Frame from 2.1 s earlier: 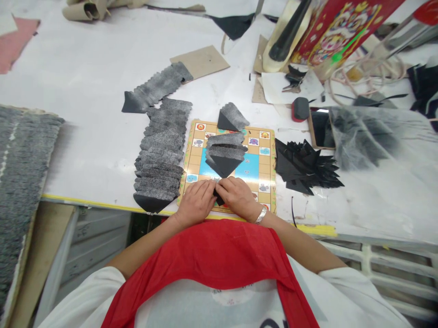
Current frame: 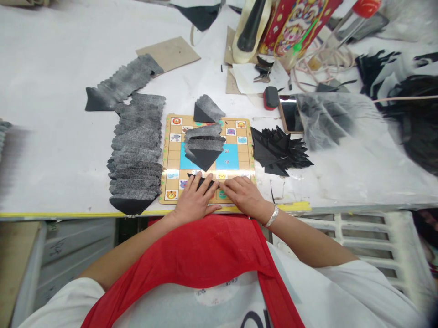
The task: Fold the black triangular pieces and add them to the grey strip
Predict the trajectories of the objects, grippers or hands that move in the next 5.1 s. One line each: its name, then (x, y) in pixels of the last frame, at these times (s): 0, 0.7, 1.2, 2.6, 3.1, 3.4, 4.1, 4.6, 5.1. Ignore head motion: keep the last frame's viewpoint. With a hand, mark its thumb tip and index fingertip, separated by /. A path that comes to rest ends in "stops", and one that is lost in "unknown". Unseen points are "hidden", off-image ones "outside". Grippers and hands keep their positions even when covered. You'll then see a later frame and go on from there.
black triangular piece: (204, 158) (204, 158) (204, 158) (209, 138) (219, 153) (209, 170) (203, 177) (200, 179) (198, 179)
left hand: (218, 207)/(218, 183) (225, 204)/(219, 176) (223, 204)/(212, 174) (211, 151)/(207, 140) (203, 141)/(196, 129) (199, 175)/(202, 169) (199, 186)/(198, 175) (196, 184)/(197, 176) (190, 181)/(191, 168)
right hand: (226, 193)/(220, 187) (226, 191)/(221, 178) (216, 188)/(213, 179) (216, 140)/(215, 143) (231, 162)/(229, 164) (208, 181)/(214, 179) (199, 170)/(203, 170) (201, 176)/(195, 170) (198, 174)/(194, 170)

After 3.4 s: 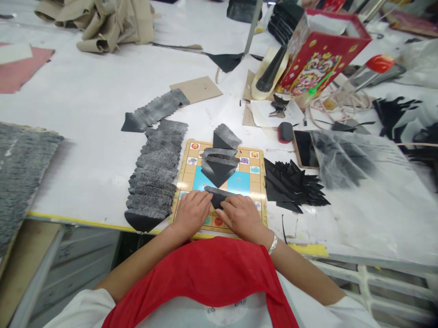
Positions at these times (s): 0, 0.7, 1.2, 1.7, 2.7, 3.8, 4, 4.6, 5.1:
black triangular piece: (220, 197) (212, 203) (210, 204) (208, 204) (210, 200) (214, 196) stops
left hand: (210, 202)/(213, 195) (207, 212)/(208, 200) (205, 210)/(206, 202) (199, 206)/(202, 193) (205, 205)/(202, 190) (221, 215)/(216, 190) (223, 216)/(218, 192) (225, 219)/(225, 196) unknown
right hand: (218, 209)/(223, 207) (210, 195)/(213, 196) (210, 202)/(206, 194) (208, 199)/(205, 195) (219, 202)/(213, 195) (226, 201)/(222, 195) (227, 205)/(222, 197) (243, 203)/(233, 196) (235, 207)/(228, 200)

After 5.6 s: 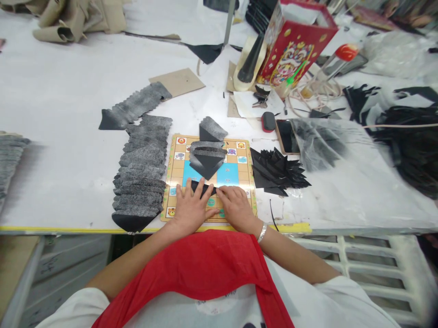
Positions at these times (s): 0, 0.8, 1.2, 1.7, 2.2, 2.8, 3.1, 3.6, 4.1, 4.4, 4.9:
black triangular piece: (204, 189) (251, 168) stops
black triangular piece: (207, 165) (207, 165) (209, 152) (213, 190) (205, 190) (204, 195) (202, 194) (202, 193) (203, 193) (210, 193) (207, 194)
left hand: (217, 210)/(213, 187) (206, 180)/(205, 178) (210, 165)/(207, 159) (199, 168)/(199, 168) (200, 201)/(203, 192) (198, 200)/(199, 191) (197, 198)/(195, 186) (199, 198)/(195, 183) (201, 199)/(201, 191) (203, 201)/(202, 192) (203, 203)/(201, 191)
right hand: (222, 203)/(215, 193) (211, 164)/(212, 167) (217, 155)/(215, 157) (223, 195)/(224, 197) (206, 184)/(208, 183) (206, 192)/(202, 188) (204, 193)/(201, 189) (203, 193)/(201, 189) (204, 188)/(203, 189) (207, 175)/(206, 180) (198, 177)/(200, 182)

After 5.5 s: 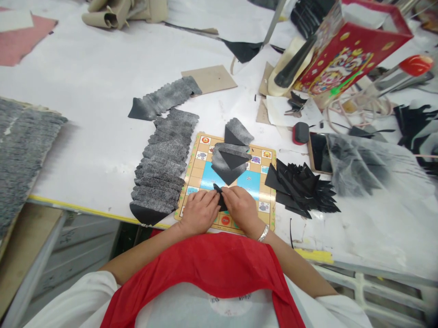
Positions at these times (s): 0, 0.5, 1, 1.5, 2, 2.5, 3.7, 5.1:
left hand: (218, 207)/(219, 196) (218, 202)/(220, 185) (218, 203)/(217, 188) (218, 204)/(214, 184) (220, 206)/(219, 189) (227, 217)/(224, 192) (224, 201)/(228, 189) (223, 207)/(230, 196)
right hand: (225, 195)/(222, 191) (225, 198)/(220, 190) (224, 200)/(219, 192) (222, 198)/(217, 191) (236, 203)/(229, 196) (241, 211)/(234, 203) (243, 202)/(239, 199) (241, 208)/(235, 202)

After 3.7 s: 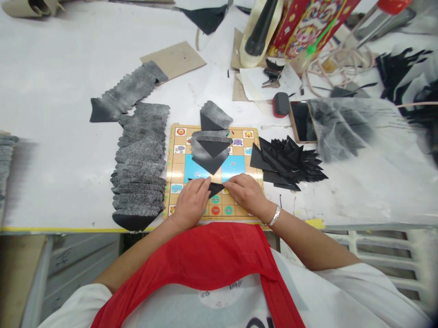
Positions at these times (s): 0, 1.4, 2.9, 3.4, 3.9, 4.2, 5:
black triangular piece: (213, 189) (213, 190) (210, 187) (222, 192) (270, 152) stops
black triangular piece: (214, 147) (214, 147) (214, 147) (214, 147) (213, 146) (211, 147) (217, 188)
left hand: (209, 192)/(211, 178) (209, 198)/(215, 185) (213, 201)/(218, 187) (212, 204)/(216, 190) (213, 171)/(214, 169) (213, 171)/(214, 168) (198, 180)/(198, 179)
right hand: (229, 188)/(224, 187) (227, 195)/(222, 190) (233, 200)/(223, 192) (238, 185)/(239, 187) (216, 157)/(218, 157) (215, 157)/(219, 155) (229, 199)/(227, 199)

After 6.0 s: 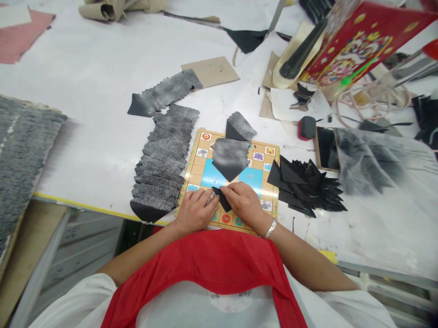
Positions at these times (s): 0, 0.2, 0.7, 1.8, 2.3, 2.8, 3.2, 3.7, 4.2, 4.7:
left hand: (215, 207)/(219, 197) (216, 207)/(217, 194) (219, 206)/(215, 189) (225, 210)/(223, 189) (231, 220)/(228, 191) (234, 222)/(237, 197) (233, 222)/(238, 198) (237, 224)/(234, 194) (236, 226)/(233, 198) (227, 213)/(220, 187)
right hand: (226, 195)/(221, 189) (226, 197)/(219, 189) (224, 198)/(219, 189) (244, 207)/(236, 199) (246, 210)/(240, 200) (253, 206)/(247, 199) (246, 212)/(238, 201) (247, 215)/(240, 203) (241, 202)/(239, 201) (237, 199)/(238, 201)

